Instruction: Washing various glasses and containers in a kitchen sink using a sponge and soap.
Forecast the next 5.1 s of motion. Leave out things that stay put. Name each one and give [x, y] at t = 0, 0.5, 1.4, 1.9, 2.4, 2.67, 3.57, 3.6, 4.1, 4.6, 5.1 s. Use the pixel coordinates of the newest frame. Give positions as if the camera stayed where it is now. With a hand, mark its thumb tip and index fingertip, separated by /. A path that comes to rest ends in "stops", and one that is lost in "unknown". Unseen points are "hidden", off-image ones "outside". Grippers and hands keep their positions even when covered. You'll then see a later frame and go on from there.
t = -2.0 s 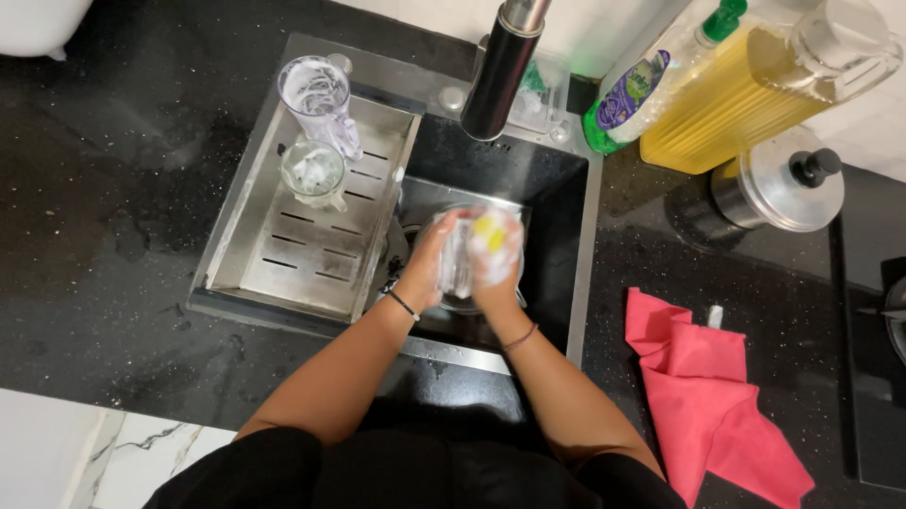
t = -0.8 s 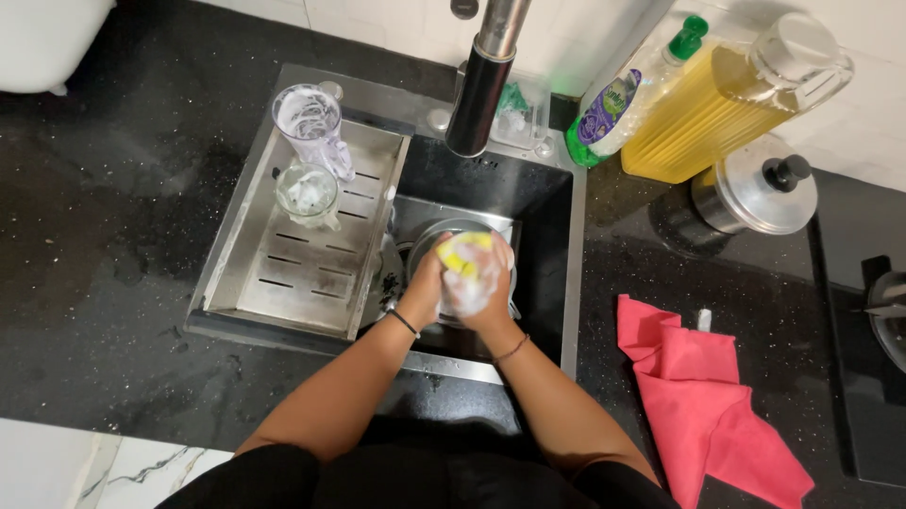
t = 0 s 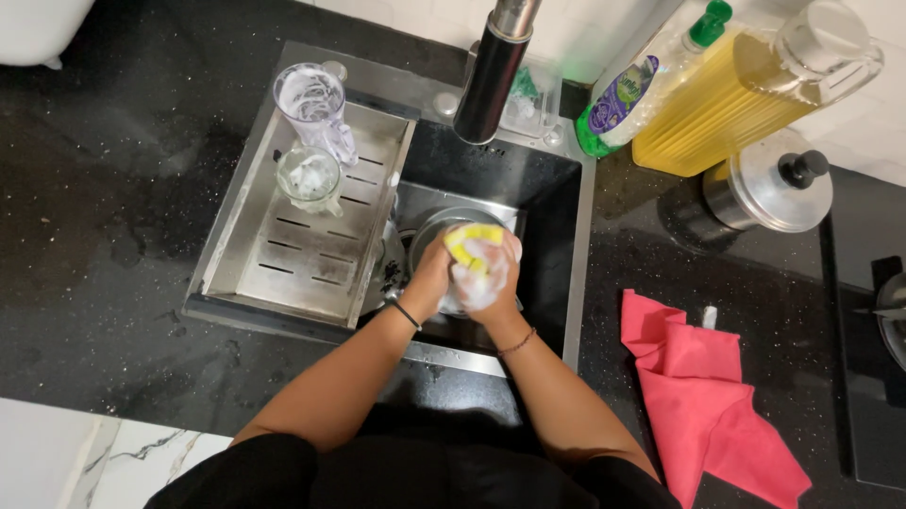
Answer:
yellow sponge: [474, 245] [481, 239] [435, 279] [453, 277] [513, 241] [509, 279] [444, 300] [437, 304] [374, 304] [393, 293] [401, 299]
clear glass tumbler: [459, 280] [455, 277] [435, 240] [434, 239] [453, 254] [484, 287] [450, 286] [447, 294] [385, 276] [394, 272] [399, 278]
left hand: [447, 236]/[466, 230] [445, 225]/[474, 228] [426, 220]/[451, 228] [424, 220]/[450, 226] [458, 246]/[444, 205] [488, 306]/[505, 235] [429, 254]/[437, 255] [427, 256]/[436, 257] [381, 252]/[380, 242] [390, 245]/[393, 242] [399, 251]/[402, 255]
right hand: [453, 265]/[470, 243] [470, 260]/[485, 235] [431, 299]/[433, 278] [454, 294]/[457, 288] [503, 259]/[511, 244] [494, 318]/[496, 275] [459, 350]/[465, 318] [461, 353]/[460, 325] [375, 331]/[369, 301] [389, 318]/[386, 287] [392, 315]/[389, 295]

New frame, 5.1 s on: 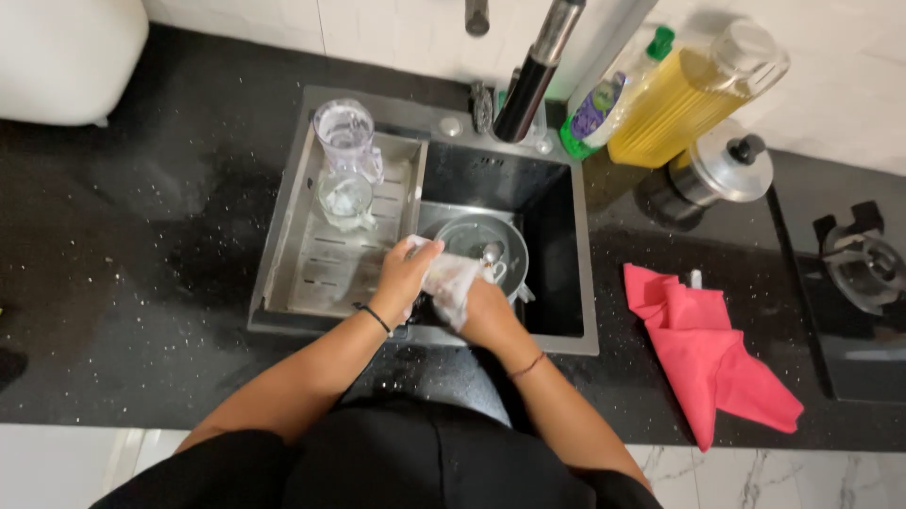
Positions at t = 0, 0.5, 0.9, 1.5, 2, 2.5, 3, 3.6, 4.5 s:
yellow sponge: [444, 287] [444, 290] [492, 245] [433, 277] [443, 261] [454, 260] [467, 246] [459, 250] [465, 265]
clear glass tumbler: [440, 270] [447, 277] [441, 271] [441, 249] [440, 246] [435, 288] [431, 287] [438, 267] [432, 258]
left hand: [439, 245]/[439, 250] [443, 259]/[443, 262] [444, 263]/[461, 237] [427, 233]/[433, 221] [435, 239]/[443, 229] [421, 235]/[458, 248] [418, 234]/[463, 261] [441, 255]/[445, 235] [434, 247]/[444, 232]
right hand: [439, 302]/[434, 285] [440, 309]/[442, 282] [502, 250]/[499, 225] [419, 292]/[440, 255] [422, 272]/[447, 242] [436, 280]/[456, 254] [453, 259]/[471, 244] [439, 271]/[463, 250] [459, 287]/[464, 270]

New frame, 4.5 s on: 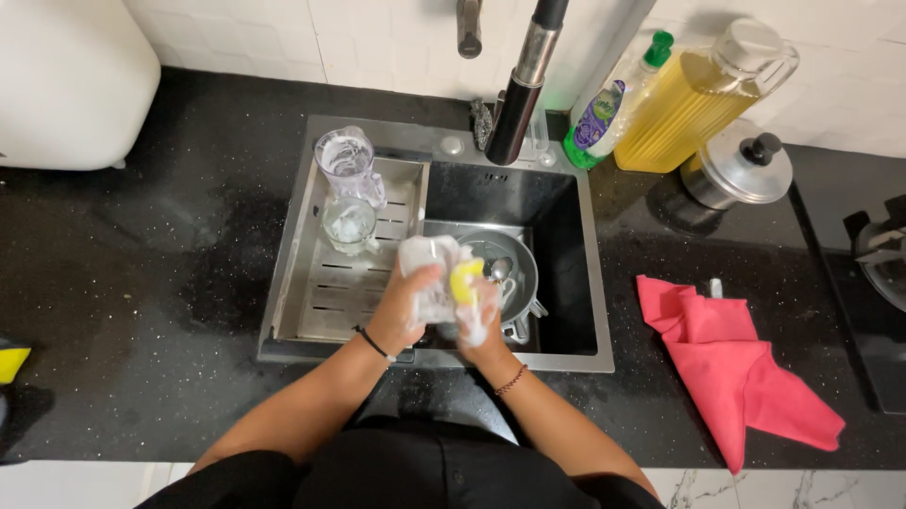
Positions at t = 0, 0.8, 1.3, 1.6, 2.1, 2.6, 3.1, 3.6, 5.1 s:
yellow sponge: [466, 280] [460, 280] [429, 295] [426, 289] [431, 280] [415, 274] [433, 281] [454, 293] [494, 256]
clear glass tumbler: [430, 276] [434, 269] [430, 281] [424, 273] [421, 281] [441, 289] [441, 283] [460, 291] [450, 285]
left hand: [431, 265]/[442, 248] [433, 263]/[433, 244] [421, 256]/[420, 251] [414, 258]/[410, 247] [399, 250]/[409, 253] [434, 267]/[428, 262] [429, 257]/[430, 257] [443, 283]/[448, 261] [449, 259]/[455, 250]
right hand: [460, 303]/[466, 285] [462, 286]/[460, 282] [434, 319]/[436, 303] [415, 312]/[419, 295] [449, 302]/[439, 279] [439, 300]/[425, 284] [459, 321]/[436, 301] [445, 315]/[448, 282] [481, 258]/[477, 241]

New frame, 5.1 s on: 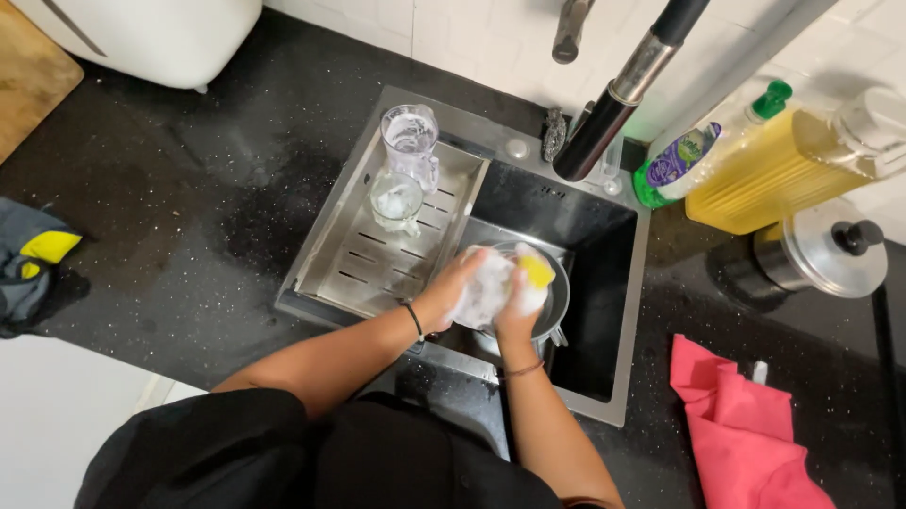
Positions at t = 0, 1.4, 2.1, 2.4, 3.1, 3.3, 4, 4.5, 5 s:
yellow sponge: [535, 270] [566, 257] [590, 253] [620, 249] [531, 277] [532, 277] [537, 271] [549, 261] [553, 256]
clear glass tumbler: [481, 287] [377, 233] [377, 237] [362, 242] stops
short clear glass cup: hidden [515, 271] [515, 271] [515, 271] hidden hidden [496, 265] stops
left hand: [489, 261]/[497, 253] [398, 257]/[376, 219] [393, 269]/[372, 234] [459, 322]/[456, 302] [527, 281]/[534, 256] [525, 285]/[530, 267] [498, 274]/[502, 261] [495, 270]/[500, 255] [497, 256]/[504, 244]
right hand: [521, 269]/[521, 251] [570, 244]/[581, 227] [595, 238]/[607, 223] [626, 228]/[625, 213] [543, 280]/[540, 273] [541, 277]/[540, 268] [546, 276]/[539, 265] [540, 269]/[533, 254] [540, 265]/[536, 248]

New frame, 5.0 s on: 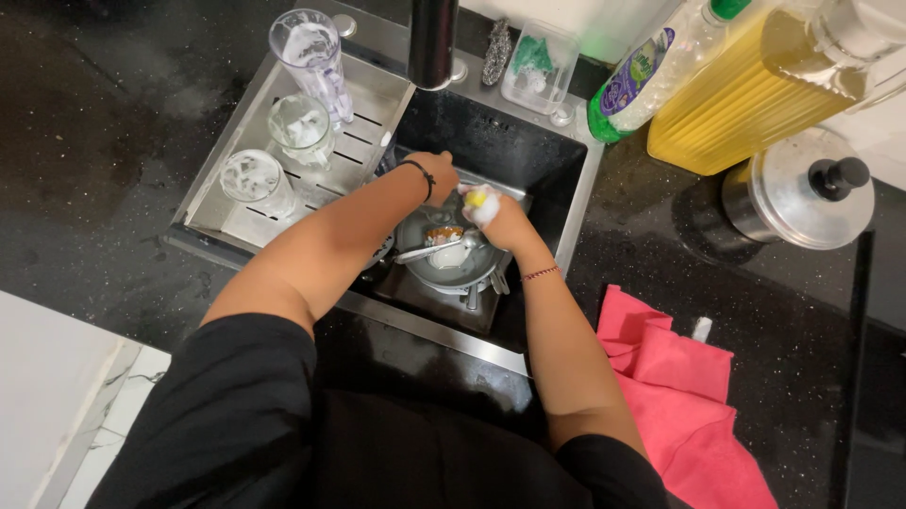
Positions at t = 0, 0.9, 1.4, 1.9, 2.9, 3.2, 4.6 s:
yellow sponge: [478, 201] [481, 217] [496, 216] [461, 227] [418, 220] stops
short clear glass cup: [436, 206] [425, 208] [451, 184] [437, 197] [424, 216] [428, 217] [432, 217]
left hand: [430, 200]/[442, 188] [449, 203]/[445, 195] [457, 215]/[449, 160] [429, 213]/[437, 165] [428, 218]/[431, 187] [429, 212]/[432, 185] [413, 198]/[430, 194]
right hand: [463, 211]/[462, 192] [462, 205]/[448, 199] [490, 179]/[481, 179] [491, 186]/[453, 208] [407, 266]/[409, 224] [404, 259]/[427, 221] [404, 247]/[421, 232]

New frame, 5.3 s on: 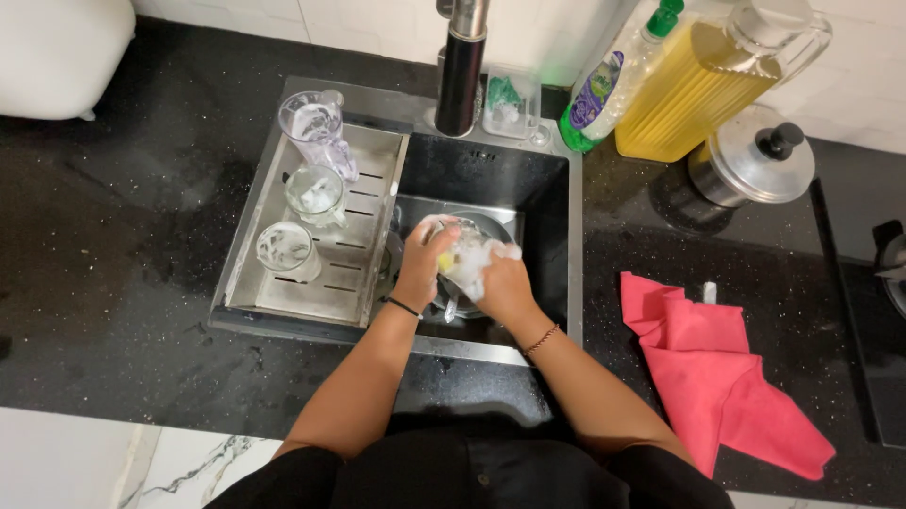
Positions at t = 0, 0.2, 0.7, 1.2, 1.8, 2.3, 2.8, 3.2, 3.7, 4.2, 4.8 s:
yellow sponge: [452, 260] [454, 253] [459, 261] [478, 246] [452, 235] [458, 230] [490, 223] [499, 232] [479, 241] [518, 218] [468, 254]
short clear glass cup: [462, 252] [462, 253] [466, 260] [461, 246] [446, 230] [448, 229] [454, 234] [458, 242] [462, 248] [464, 244] [472, 229]
left hand: [450, 228]/[455, 221] [450, 241]/[460, 223] [462, 243]/[467, 232] [448, 224]/[452, 225] [425, 216]/[434, 210] [428, 215]/[435, 199] [425, 217]/[446, 208] [426, 219]/[447, 218] [455, 227]/[460, 220] [425, 212]/[471, 219] [465, 248]/[470, 241]
right hand: [466, 277]/[473, 270] [470, 272]/[458, 264] [479, 274]/[483, 275] [464, 271]/[479, 251] [439, 247]/[457, 222] [433, 234]/[449, 213] [474, 223]/[478, 202] [485, 231]/[487, 211] [460, 246]/[470, 226] [494, 218]/[497, 209] [461, 252]/[458, 236]

